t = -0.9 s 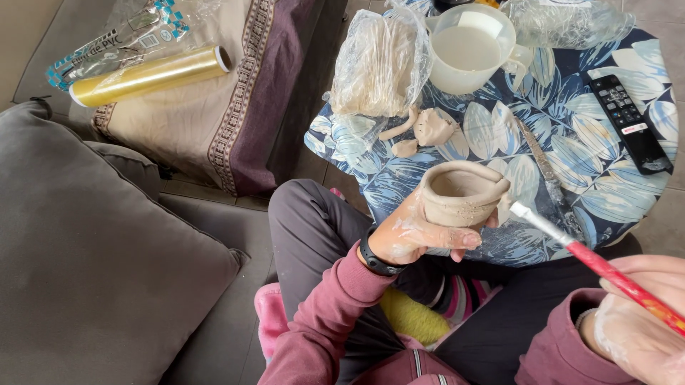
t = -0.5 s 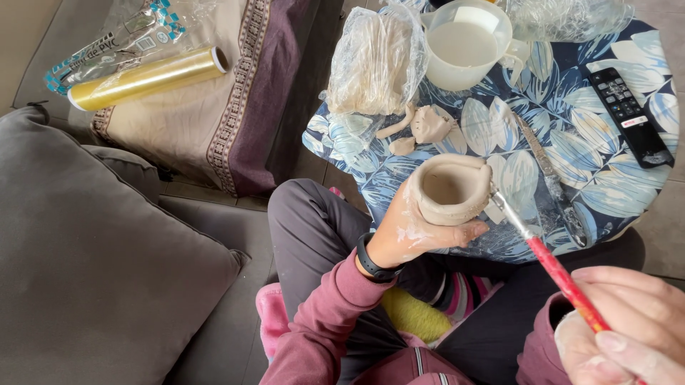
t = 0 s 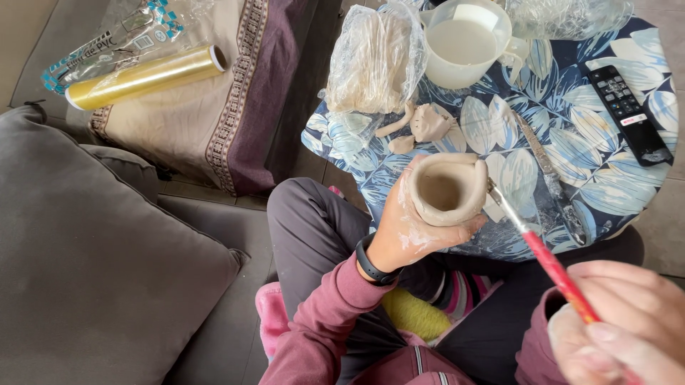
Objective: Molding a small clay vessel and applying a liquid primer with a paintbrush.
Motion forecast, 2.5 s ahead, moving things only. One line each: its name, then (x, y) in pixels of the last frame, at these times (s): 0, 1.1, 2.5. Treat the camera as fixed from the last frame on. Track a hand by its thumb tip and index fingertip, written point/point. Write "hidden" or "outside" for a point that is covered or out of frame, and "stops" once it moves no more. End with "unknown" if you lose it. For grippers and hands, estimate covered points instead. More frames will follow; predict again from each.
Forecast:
small clay pot: (448, 189) (466, 196) (497, 202)
red-handled paintbrush: (557, 274) (525, 221) (568, 215)
left hand: (475, 229)/(458, 165) (481, 238)/(492, 184) (469, 257)/(508, 187)
right hand: (594, 347)/(586, 322) (479, 229)/(511, 226) (503, 226)/(544, 214)

